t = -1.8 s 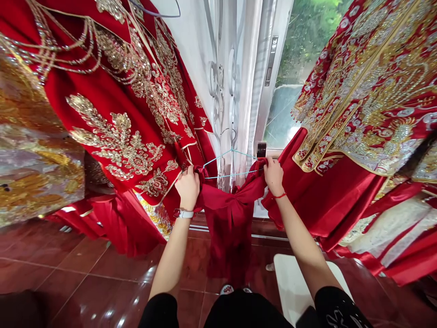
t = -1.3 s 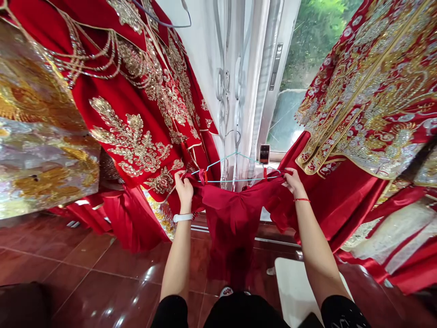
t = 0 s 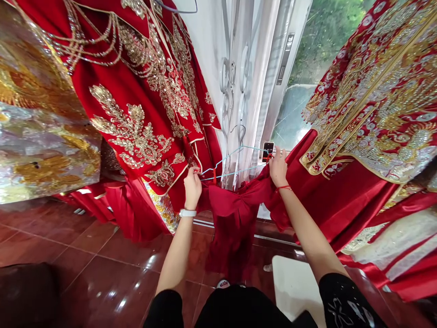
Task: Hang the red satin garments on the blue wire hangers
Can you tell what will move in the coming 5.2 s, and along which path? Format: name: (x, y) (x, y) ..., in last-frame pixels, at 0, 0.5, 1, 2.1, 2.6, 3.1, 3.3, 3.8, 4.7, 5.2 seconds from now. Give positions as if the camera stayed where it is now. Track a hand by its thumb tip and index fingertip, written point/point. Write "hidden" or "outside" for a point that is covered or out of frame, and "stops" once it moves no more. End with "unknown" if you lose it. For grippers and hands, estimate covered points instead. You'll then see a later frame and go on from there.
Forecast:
red satin dress: (234, 219) (236, 224) (234, 226) (222, 225) (228, 237) (232, 244) (233, 247) (228, 241) (221, 225) (222, 223)
light blue wire hanger: (240, 160) (239, 161) (240, 164) (248, 165) (243, 162) (243, 162) (243, 162) (234, 170) (235, 164) (239, 165)
left hand: (195, 175)/(200, 170) (213, 175)/(209, 173) (206, 176)/(208, 184) (189, 179)/(184, 182) (193, 213)/(190, 215) (199, 219)/(196, 222) (198, 222)/(200, 215) (201, 222)/(201, 207) (193, 203)/(193, 196) (202, 183)/(200, 177)
right hand: (272, 159)/(273, 150) (273, 159)/(267, 163) unknown

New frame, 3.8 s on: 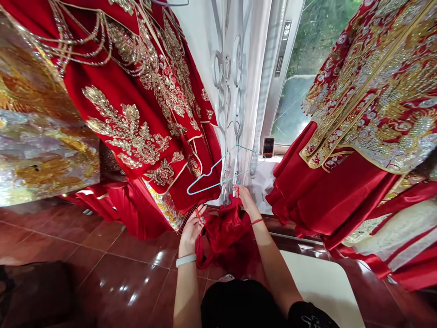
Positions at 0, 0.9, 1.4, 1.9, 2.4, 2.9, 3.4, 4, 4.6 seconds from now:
red satin dress: (229, 237) (222, 222) (222, 220) (224, 219) (229, 219) (239, 214) (241, 209) (237, 211) (233, 217)
light blue wire hanger: (232, 167) (233, 160) (237, 162) (240, 160) (241, 160) (242, 159) (240, 157) (238, 157) (236, 160)
left hand: (202, 220)/(202, 205) (194, 201)/(193, 194) (201, 181)/(199, 175) (213, 172)/(214, 176) (214, 170)/(215, 174) (210, 166)/(209, 172) (212, 166)/(210, 172) (204, 172)/(200, 165) (202, 217)/(200, 220)
right hand: (239, 183)/(236, 189) (235, 171)/(235, 176) (239, 172)/(239, 175) unknown

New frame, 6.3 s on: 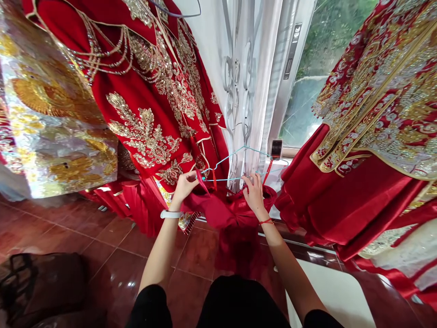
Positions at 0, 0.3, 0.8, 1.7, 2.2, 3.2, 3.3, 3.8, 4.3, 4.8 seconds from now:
red satin dress: (236, 219) (238, 217) (238, 219) (239, 218) (239, 216) stops
left hand: (206, 178)/(204, 175) (217, 174)/(216, 172) (217, 177)/(215, 171) (216, 173)/(217, 171) stops
right hand: (248, 189)/(241, 179) (248, 191)/(240, 179) (249, 190)/(242, 178) (278, 198)/(276, 195) (282, 189)/(283, 184) (297, 151)/(296, 134) (291, 151)/(289, 135) (278, 162)/(277, 148) (282, 172)/(285, 153) (288, 177)/(286, 170)

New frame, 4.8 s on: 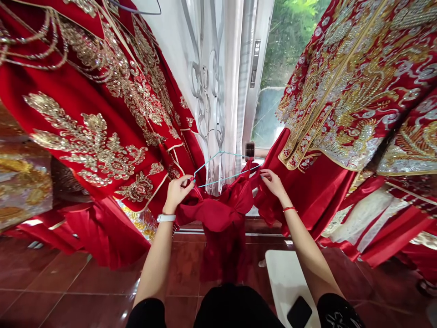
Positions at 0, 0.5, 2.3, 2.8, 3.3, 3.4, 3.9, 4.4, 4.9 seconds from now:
red satin dress: (224, 223) (221, 225) hidden (213, 222) (215, 219) (217, 218) (219, 220) (220, 221) (223, 219)
left hand: (193, 182)/(194, 180) (187, 184)/(185, 176) unknown
right hand: (262, 178)/(260, 171) (244, 172)/(246, 164) (213, 155)/(211, 152) (200, 170)/(200, 162) (199, 180)/(194, 182) (199, 181)/(194, 183) (198, 182)/(197, 184) (199, 183)/(197, 186) (253, 173)/(260, 165)

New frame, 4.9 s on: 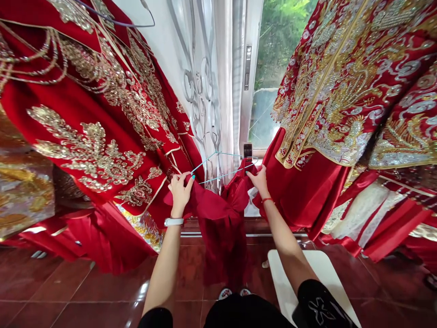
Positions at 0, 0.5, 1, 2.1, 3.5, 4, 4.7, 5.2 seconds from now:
red satin dress: (223, 220) (226, 216) (227, 213) (226, 216) (219, 216) (213, 217) (219, 218) (218, 226)
left hand: (192, 179)/(191, 174) (249, 167)/(254, 160) (247, 166)/(251, 165) (243, 166)/(250, 167) (191, 226)/(178, 217) (187, 181)/(186, 170) (171, 185)/(175, 179) (201, 194)/(193, 188)
right hand: (251, 174)/(258, 166) (258, 173)/(257, 167) (251, 164)/(248, 157) (245, 176)/(246, 162) (266, 233)/(268, 229) (245, 165)/(244, 159) (263, 177)/(259, 172) (228, 186)/(222, 172)

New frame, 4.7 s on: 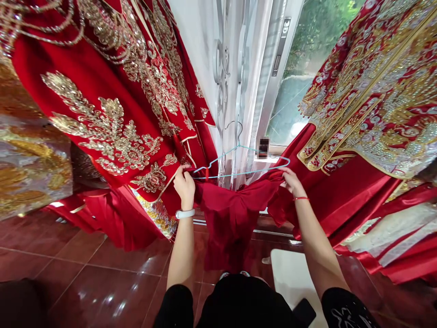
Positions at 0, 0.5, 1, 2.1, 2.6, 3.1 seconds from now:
red satin dress: (231, 215) (230, 223) (230, 225) (224, 240) (227, 234) (238, 237)
light blue wire hanger: (238, 162) (238, 152) (241, 154) (242, 154) (231, 162) (231, 162)
left hand: (184, 175)/(189, 169) (214, 187)/(207, 180) (230, 177)/(228, 183) (190, 220)/(189, 213) unknown
right hand: (281, 177)/(275, 171) (243, 182)/(237, 166) (236, 190)/(231, 181) (233, 197)/(230, 184) (242, 198)/(247, 178) (258, 206)/(256, 202)

